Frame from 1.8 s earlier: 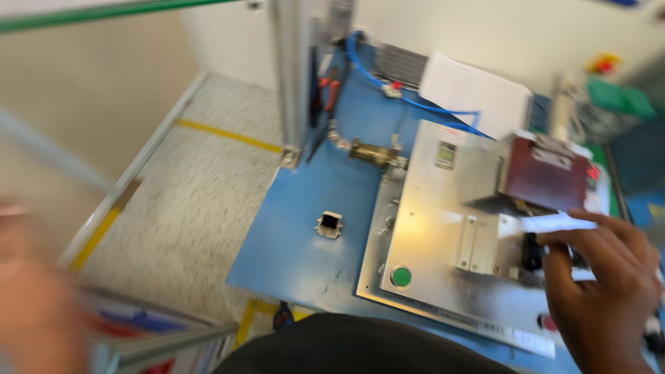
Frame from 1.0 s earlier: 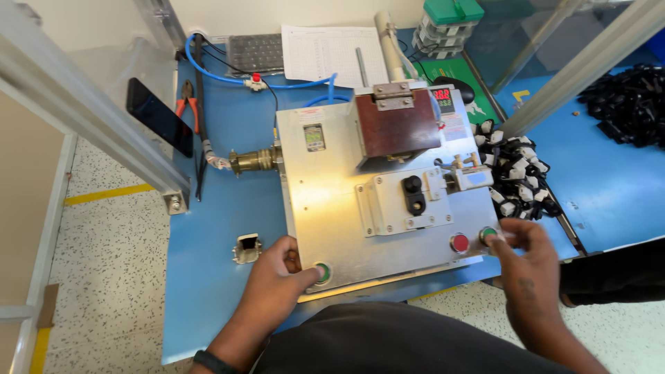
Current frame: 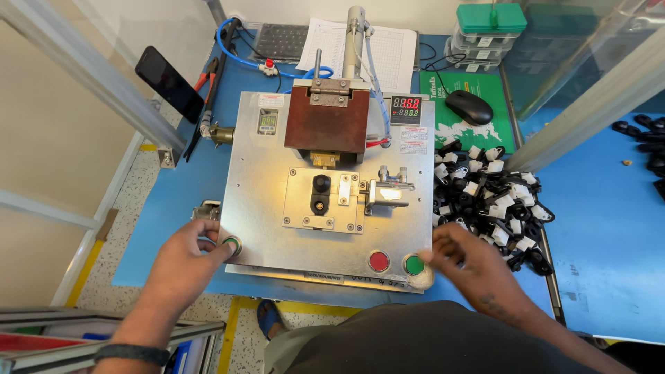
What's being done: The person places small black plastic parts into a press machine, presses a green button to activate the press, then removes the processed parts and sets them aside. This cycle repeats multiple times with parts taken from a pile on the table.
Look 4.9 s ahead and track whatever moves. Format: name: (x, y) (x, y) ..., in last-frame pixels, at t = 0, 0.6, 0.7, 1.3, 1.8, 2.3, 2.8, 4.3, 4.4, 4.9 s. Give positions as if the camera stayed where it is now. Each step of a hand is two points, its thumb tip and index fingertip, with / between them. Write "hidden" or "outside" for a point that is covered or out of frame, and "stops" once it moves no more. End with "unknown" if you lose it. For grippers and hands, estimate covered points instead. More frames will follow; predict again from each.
small black plastic part with white connector: (320, 194) (320, 186) (320, 187) (219, 164) (217, 211) (215, 248) (215, 249) (224, 242) (225, 240) (219, 243)
small black plastic part with white connector: hidden (474, 227) (474, 228) (345, 198) (330, 193) (389, 272) (407, 264) (337, 201) (337, 200) (331, 195)
left hand: (234, 244)/(222, 229) (328, 200)/(321, 172) (330, 198)/(323, 175) (224, 160)/(220, 148) (219, 231)/(224, 229) (240, 245)/(242, 240) (241, 248)/(243, 241) (247, 249)/(251, 238) (247, 248)/(253, 236) (243, 246)/(250, 240)
right hand: (420, 257)/(435, 249) (465, 235)/(483, 220) (462, 237)/(478, 223) (326, 187)/(334, 180) (307, 189)/(314, 180) (378, 256)/(388, 245) (386, 256)/(395, 245) (316, 186)/(325, 178) (316, 187)/(325, 178) (312, 184)/(318, 176)

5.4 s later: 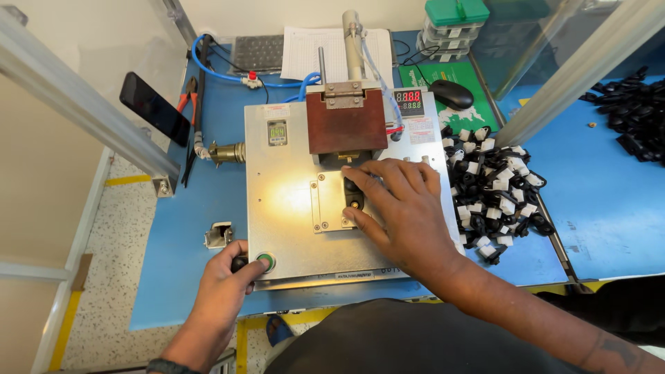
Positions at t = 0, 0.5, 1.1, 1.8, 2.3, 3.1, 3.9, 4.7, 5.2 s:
small black plastic part with white connector: (239, 264) (241, 262) (242, 262) (244, 258) (247, 257) (248, 262) (243, 258) (235, 263) (220, 263)
left hand: (269, 259)/(268, 256) (270, 259)/(268, 255) (271, 259)/(272, 254) (272, 262)/(273, 255) (280, 275)/(271, 248) (282, 275)/(274, 249) (271, 270)/(270, 258) (266, 262)/(262, 255) (256, 257)/(244, 244)
right hand: (348, 211)/(350, 171) (346, 210)/(345, 172) (421, 224)/(443, 188) (453, 245)/(458, 244) (369, 208)/(373, 175) (363, 184)/(359, 172) (381, 199)/(384, 180) (436, 243)/(446, 244) (466, 216)/(469, 211)

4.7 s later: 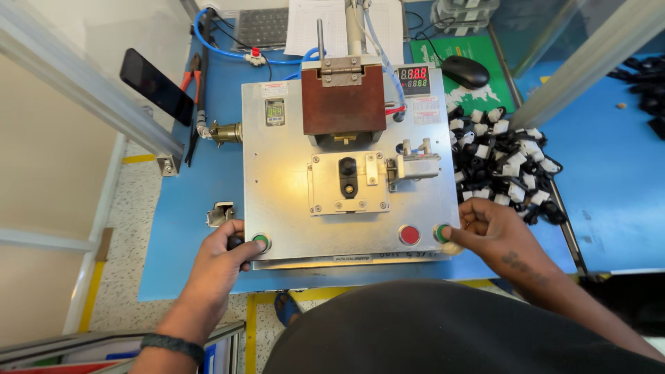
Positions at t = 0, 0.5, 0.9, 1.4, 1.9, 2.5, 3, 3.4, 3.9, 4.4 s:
small black plastic part with white connector: (235, 243) (220, 243) (302, 174) (309, 146) (176, 231) (200, 238) (226, 252) (230, 247) stops
small black plastic part with white connector: (348, 178) (348, 178) (348, 178) (338, 161) (205, 221) (224, 234) (240, 243) stops
small black plastic part with white connector: hidden hidden (500, 174) (403, 133) (392, 169) (447, 146) (448, 204) (375, 160) (377, 177) (369, 179)
left hand: (265, 243)/(262, 236) (255, 238)/(243, 224) (339, 181)/(324, 159) (341, 149)/(327, 141) (204, 211)/(205, 212) (220, 224)/(220, 223) (262, 244)/(253, 237) (267, 248)/(265, 239) (272, 244)/(268, 237) (267, 247)/(264, 239)
right hand: (437, 229)/(448, 230) (470, 202)/(475, 197) (499, 172)/(511, 166) (390, 145)/(392, 130) (366, 189)/(357, 179) (425, 173)/(430, 159) (434, 224)/(438, 210) (357, 180)/(354, 164) (361, 205)/(353, 190) (362, 205)/(355, 193)

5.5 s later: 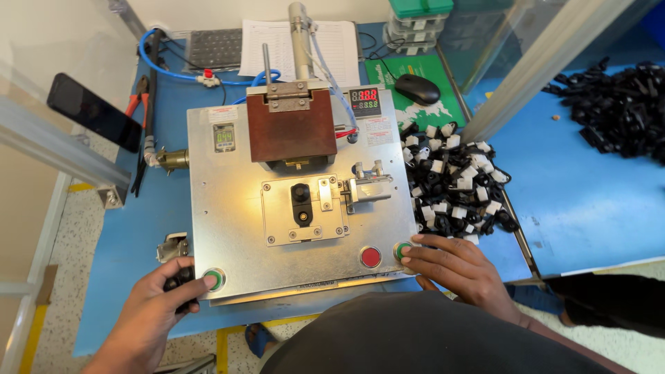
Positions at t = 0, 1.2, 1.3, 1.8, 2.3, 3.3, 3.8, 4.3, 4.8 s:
small black plastic part with white connector: (171, 285) (125, 262) (135, 258) (180, 262) (179, 275) hidden hidden hidden hidden
small black plastic part with white connector: (186, 275) (144, 250) (156, 248) (194, 259) (194, 268) hidden hidden hidden hidden
small black plastic part with white connector: (301, 205) (341, 199) (337, 201) (323, 203) (303, 204) (303, 204) (302, 202) (231, 153) hidden
small black plastic part with white connector: hidden hidden hidden hidden hidden hidden (447, 197) (323, 202) (319, 201)
left hand: (214, 277)/(212, 272) (159, 253)/(169, 248) (168, 253)/(179, 249) (202, 265)/(219, 257) (207, 280)/(217, 275) (199, 266)/(189, 266) (302, 201)/(286, 181) (253, 154)/(245, 142) (200, 262)/(202, 257)
right hand: (418, 280)/(405, 261) (328, 187)/(341, 189) (324, 188)/(340, 192) (324, 193)/(331, 196) (330, 226)/(341, 208) (428, 231)/(432, 222) (447, 204)/(451, 191) (308, 192)/(314, 181) (301, 198)/(305, 178)

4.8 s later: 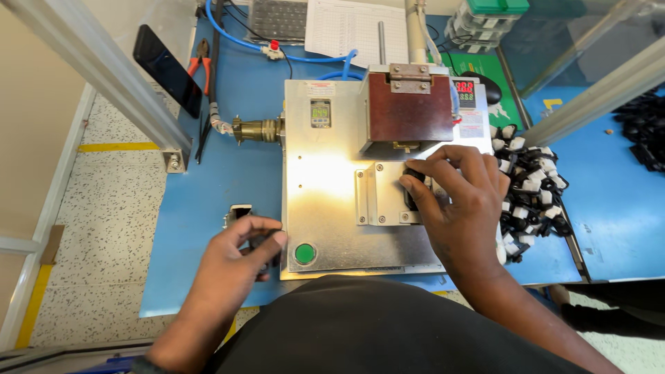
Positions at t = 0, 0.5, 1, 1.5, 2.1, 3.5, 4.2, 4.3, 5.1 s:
small black plastic part with white connector: (414, 188) (405, 188) (405, 188) (411, 185) (417, 187) (413, 188) (413, 188) (413, 188) (267, 222)
left hand: (282, 236)/(279, 231) (301, 255)/(292, 243) (278, 235)/(274, 228) (266, 239)/(261, 231) (277, 230)/(269, 220) (300, 254)/(278, 246) (334, 214)/(311, 208) (364, 199)/(342, 182) (269, 214)/(262, 210)
right hand: (405, 183)/(415, 164) (482, 246)/(491, 228) (482, 200)/(487, 172) (411, 177)/(404, 166) (410, 176)/(413, 156) (477, 243)/(474, 240) (465, 199)/(459, 186) (473, 198)/(462, 185) (410, 183)/(410, 162)

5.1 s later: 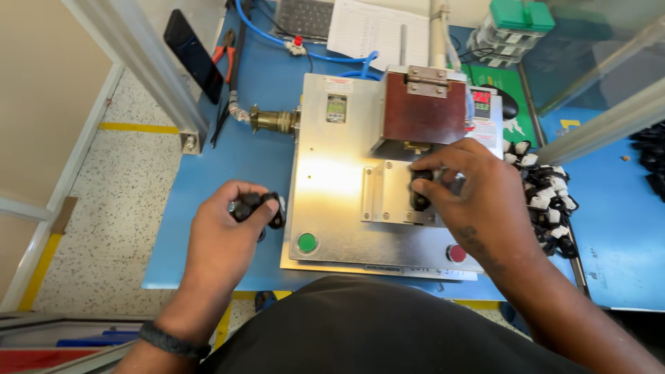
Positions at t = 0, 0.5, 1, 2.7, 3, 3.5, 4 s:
small black plastic part with white connector: (273, 210) (279, 220) (275, 223) hidden hidden hidden hidden
left hand: (276, 202)/(269, 198) (299, 229)/(284, 217) (307, 241)/(274, 219) unknown
right hand: (417, 185)/(419, 165) (479, 207)/(499, 182) (476, 255)/(480, 247) (435, 180)/(439, 168) (425, 183)/(430, 174) (462, 233)/(475, 211) (477, 255)/(480, 252)

